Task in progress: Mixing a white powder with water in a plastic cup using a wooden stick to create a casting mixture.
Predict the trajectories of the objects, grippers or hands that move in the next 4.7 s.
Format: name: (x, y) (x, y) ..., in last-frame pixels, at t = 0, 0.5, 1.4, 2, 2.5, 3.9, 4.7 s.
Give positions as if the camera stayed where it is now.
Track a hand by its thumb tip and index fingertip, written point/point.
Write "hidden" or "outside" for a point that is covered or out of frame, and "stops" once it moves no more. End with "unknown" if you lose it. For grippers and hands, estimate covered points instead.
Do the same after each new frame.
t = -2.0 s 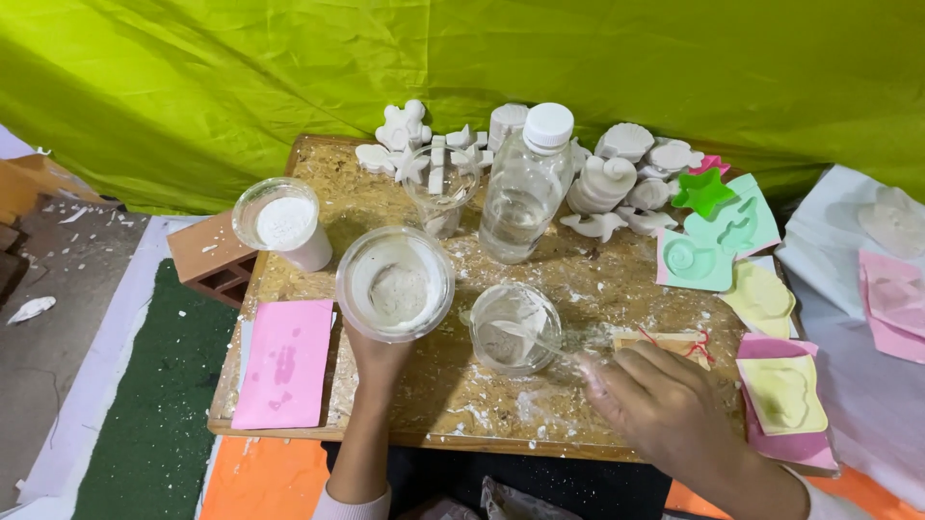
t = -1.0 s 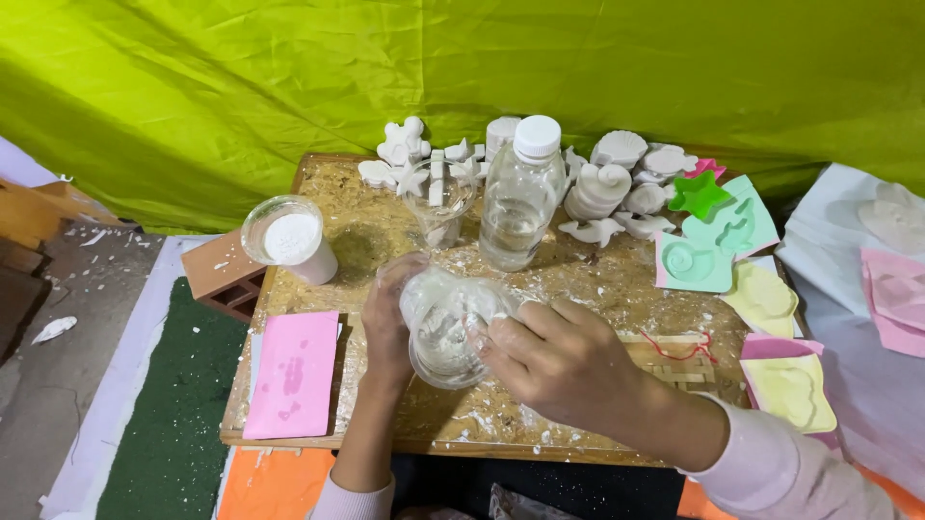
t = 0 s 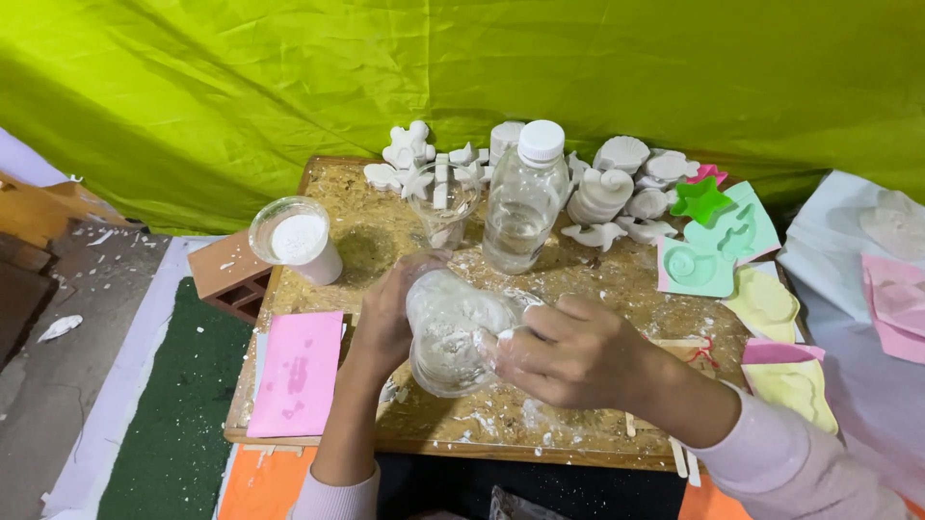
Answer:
clear plastic cup with a little powder: (455, 331) (457, 312) (455, 287) (447, 286) (396, 274) (363, 267) (441, 321)
clear plastic spoon: (484, 341) (488, 312) (496, 302) (523, 296) (560, 336) (564, 352) (498, 327)
left hand: (457, 298)/(443, 265) (429, 293)/(419, 255) (415, 280)/(408, 252) (433, 304)/(398, 270) (417, 296)/(354, 268) (429, 298)/(422, 291) (442, 302)/(406, 269)
right hand: (492, 347)/(522, 354) (518, 326)/(498, 317) (523, 314)/(506, 313) (581, 307)/(562, 307) (618, 351)/(596, 348) (598, 365)/(583, 349) (539, 353)/(535, 332)

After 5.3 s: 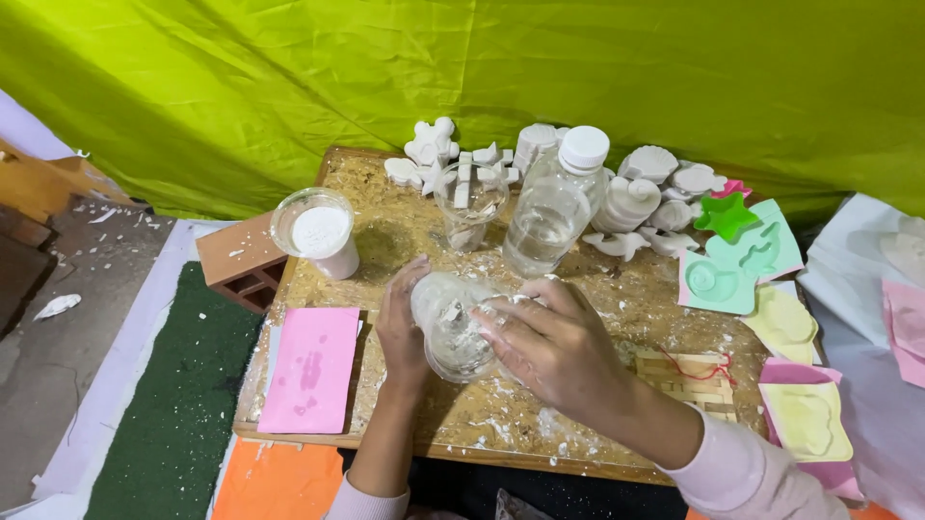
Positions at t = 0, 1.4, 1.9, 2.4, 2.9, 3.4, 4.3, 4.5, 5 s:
clear plastic cup with a little powder: (457, 322) (471, 321) (469, 311) (468, 308) (472, 305) (468, 317) stops
clear plastic spoon: (470, 313) (498, 310) (513, 303) (520, 301) (527, 294) (530, 298) (516, 313) (521, 307) (546, 306)
right hand: (487, 335)/(490, 324) (522, 325)/(513, 298) (553, 309)/(540, 304) (568, 303)/(552, 293) (566, 285)/(552, 279) (580, 292)/(566, 278) (569, 305)/(556, 292) (581, 301)/(566, 289) (615, 296)/(600, 286)

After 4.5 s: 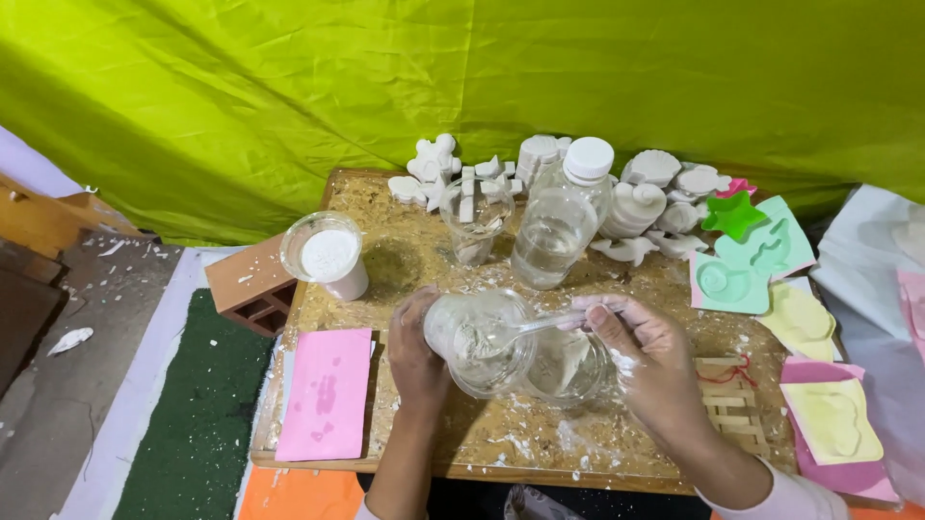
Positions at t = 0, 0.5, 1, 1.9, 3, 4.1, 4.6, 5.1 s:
clear plastic cup with a little powder: (477, 339) (482, 338) (491, 347) (478, 342) (397, 268) (399, 259) stops
clear plastic spoon: (533, 325) (559, 323) (550, 336) (549, 324) (381, 258) (379, 247) stops
clear plastic water bottle: (561, 222) (561, 222) (561, 222) (561, 222) (561, 222) (657, 258) (668, 346) (661, 354)
white bottle cap: (588, 159) (588, 159) (588, 159) (588, 159) (588, 159) (691, 208) (647, 336) (609, 331)
left hand: (466, 326)/(433, 298) (474, 328)/(444, 299) (477, 326)/(454, 298) (447, 321)/(429, 301) (429, 290)/(386, 277) (465, 300)/(474, 282) (605, 332)/(638, 296) (623, 357)/(607, 296)
right hand: (594, 315)/(578, 304) (629, 308)/(611, 298) (595, 335)/(576, 323) (590, 334)/(576, 327) (615, 260)/(640, 204) (630, 293)/(681, 210) (655, 411)/(664, 286) (654, 413)/(656, 299)

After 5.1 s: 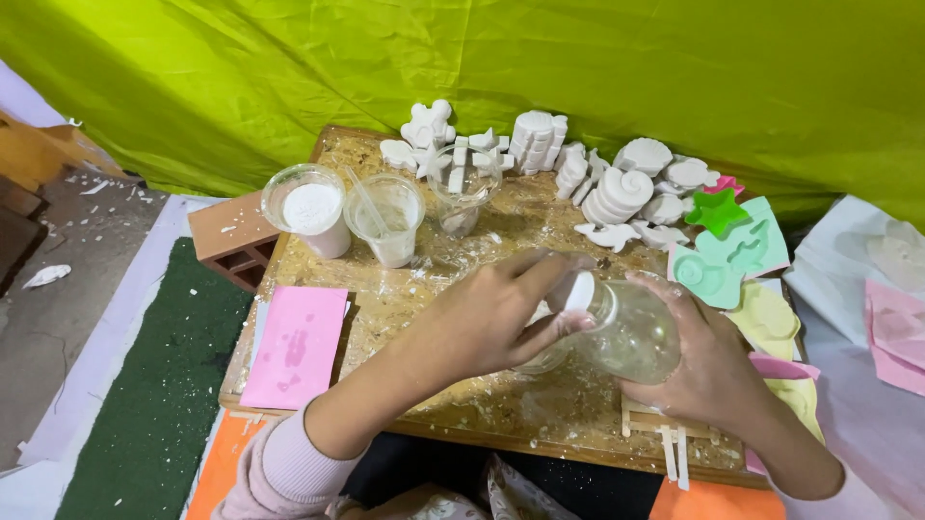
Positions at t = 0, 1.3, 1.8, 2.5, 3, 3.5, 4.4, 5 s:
clear plastic water bottle: (630, 332) (656, 351) (657, 351) (655, 350) (653, 352) (652, 350) (591, 235) (633, 303)
white bottle cap: (577, 295) (409, 320) (407, 322) (406, 323) (407, 324) (410, 323) (543, 146) (357, 126)
left hand: (588, 322)/(582, 266) (410, 349)/(414, 306) (410, 354)/(413, 308) (409, 357)/(412, 311) (410, 356)/(414, 312) (413, 356)/(416, 312) (549, 181)/(545, 113) (362, 147)/(358, 100)
right hand: (617, 388)/(632, 278) (655, 406)/(651, 329) (658, 411)/(645, 305) (655, 405)/(640, 321) (655, 408)/(653, 332) (654, 409)/(651, 319) (572, 297)/(613, 187) (625, 360)/(623, 265)

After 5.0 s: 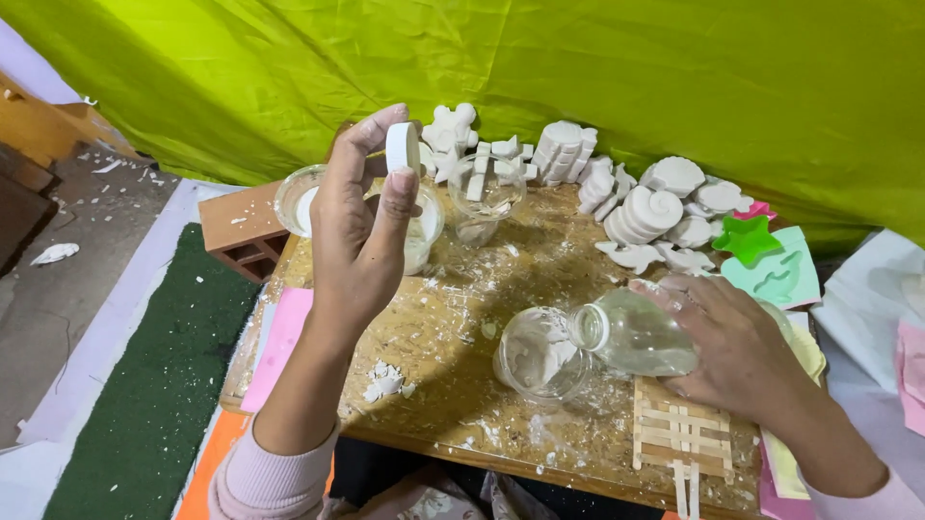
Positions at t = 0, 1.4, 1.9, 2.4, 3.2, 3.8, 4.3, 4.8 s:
clear plastic water bottle: (662, 335) (666, 330) (667, 331) (662, 290) (588, 220) (582, 199) stops
white bottle cap: (403, 152) (517, 226) (551, 267) (637, 260) (620, 151) (619, 140) stops
left hand: (403, 170)/(401, 116) (525, 243)/(530, 193) (553, 289)/(564, 235) (633, 287)/(638, 228) (610, 173)/(603, 96) (478, 217)/(474, 201) (475, 163)/(483, 165) (533, 181)/(540, 185)
right hand: (648, 392)/(654, 294) (660, 382)/(647, 298) (648, 389)/(642, 291) (632, 348)/(667, 239) (558, 257)/(611, 155) (558, 229)/(635, 148) (605, 217)/(691, 159) (554, 207)/(569, 147)

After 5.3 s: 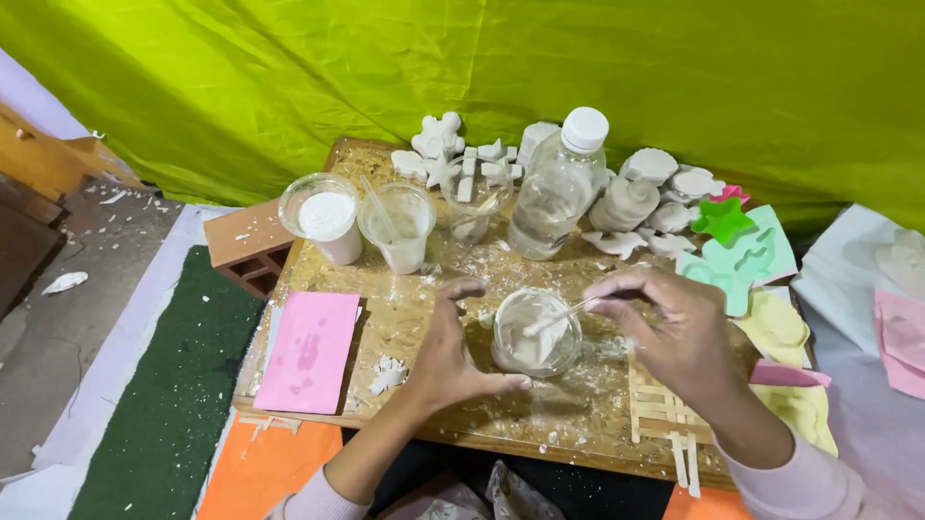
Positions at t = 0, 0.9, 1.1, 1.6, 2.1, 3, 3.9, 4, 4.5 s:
plaster-coated clear mixing cup: (536, 334) (512, 317) (511, 315) (519, 316) (528, 323) (542, 317) (538, 318) (540, 320) (540, 329)
wooden stirring stick: (558, 316) (517, 335) (513, 299) (514, 300) (526, 305) (540, 315) stops
left hand: (532, 381)/(479, 287) (527, 340)/(517, 283) (529, 344)/(517, 282) (533, 347)/(525, 280) (533, 348)/(533, 287) (530, 347)/(534, 286) (532, 347)/(532, 276) (534, 345)/(534, 276) (533, 346)/(545, 286)
right hand: (601, 305)/(598, 300) (538, 341)/(538, 345) (522, 311)/(525, 314) (522, 310)/(528, 319) (537, 313)/(538, 323) (568, 323)/(567, 334) (569, 323)/(566, 332) (564, 322)/(561, 329) (566, 314)/(559, 319)

